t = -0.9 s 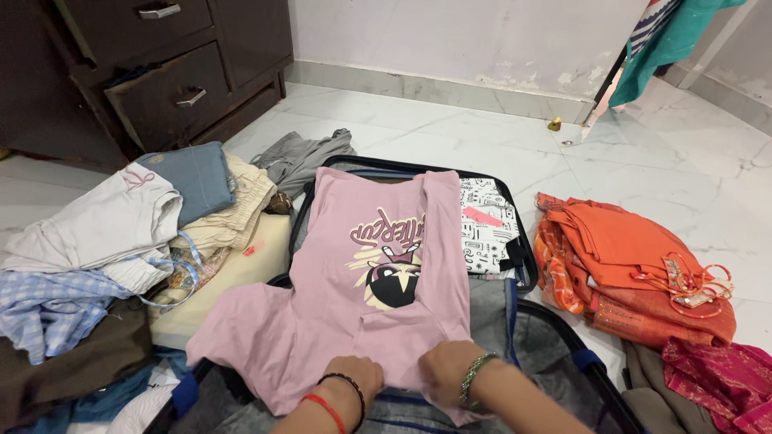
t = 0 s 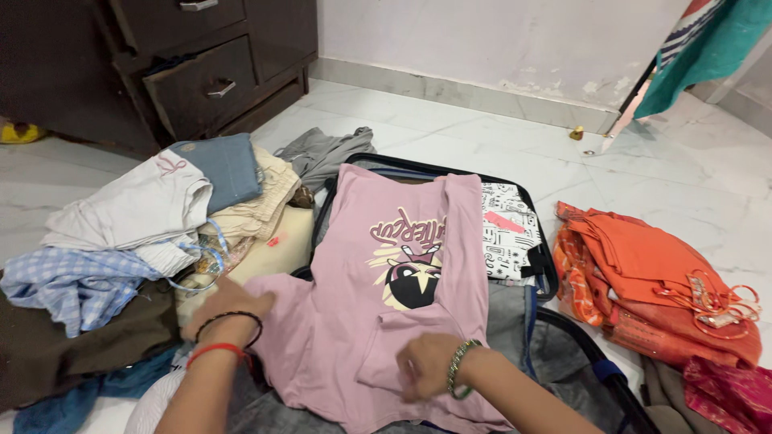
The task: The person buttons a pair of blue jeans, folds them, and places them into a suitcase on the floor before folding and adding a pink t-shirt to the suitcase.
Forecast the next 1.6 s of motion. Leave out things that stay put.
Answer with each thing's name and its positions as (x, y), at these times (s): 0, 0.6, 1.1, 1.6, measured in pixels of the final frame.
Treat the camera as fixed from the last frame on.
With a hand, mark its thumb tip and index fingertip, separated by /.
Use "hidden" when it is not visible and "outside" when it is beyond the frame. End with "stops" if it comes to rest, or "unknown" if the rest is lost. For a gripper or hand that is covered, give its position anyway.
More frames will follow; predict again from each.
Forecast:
pink graphic t-shirt: (398, 295) (402, 292) (413, 290) (416, 294)
left hand: (272, 296)/(233, 284) (376, 323)/(371, 301) (351, 360)/(326, 345) (339, 412)/(338, 402)
right hand: (408, 398)/(419, 381) (363, 281)/(359, 293) (432, 326)/(438, 335) (440, 329)/(453, 319)

